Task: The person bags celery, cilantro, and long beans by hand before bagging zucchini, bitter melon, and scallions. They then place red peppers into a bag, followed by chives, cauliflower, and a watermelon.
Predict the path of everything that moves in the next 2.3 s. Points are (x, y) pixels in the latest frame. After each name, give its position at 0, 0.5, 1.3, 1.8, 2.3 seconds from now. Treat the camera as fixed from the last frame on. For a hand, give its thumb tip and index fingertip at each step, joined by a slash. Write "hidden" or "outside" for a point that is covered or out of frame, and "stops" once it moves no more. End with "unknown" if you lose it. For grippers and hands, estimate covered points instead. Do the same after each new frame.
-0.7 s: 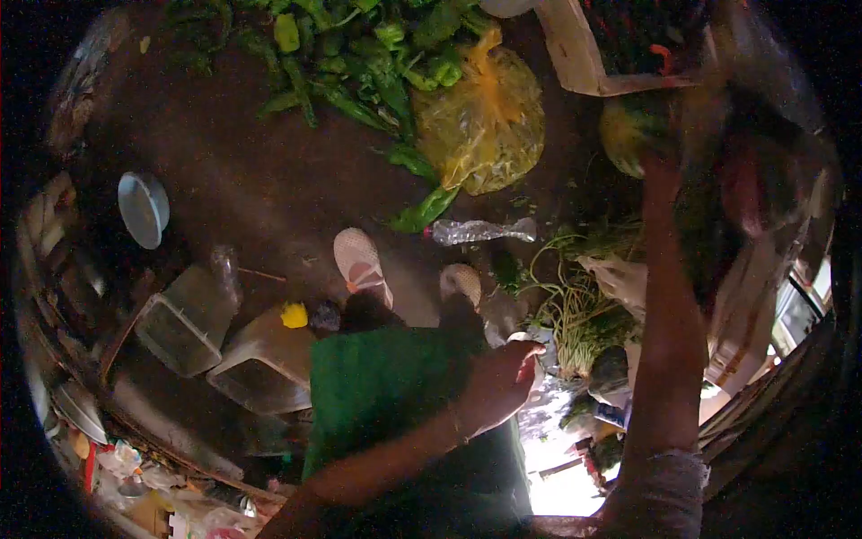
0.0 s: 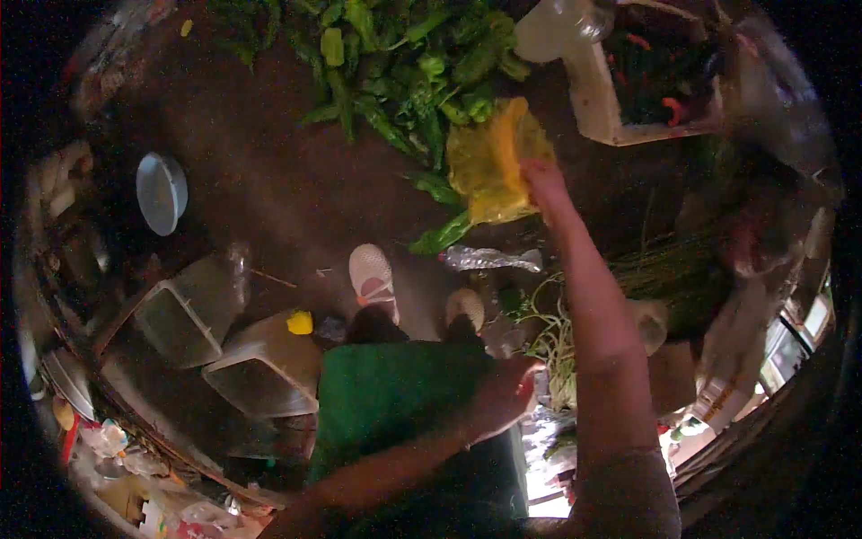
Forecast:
yellow plastic bag: (498, 162) (630, 445) hidden outside outside
left hand: (530, 383)/(538, 369) (462, 441)/(464, 412) outside outside outside
right hand: (521, 165)/(519, 160) (605, 415)/(598, 410) outside outside outside

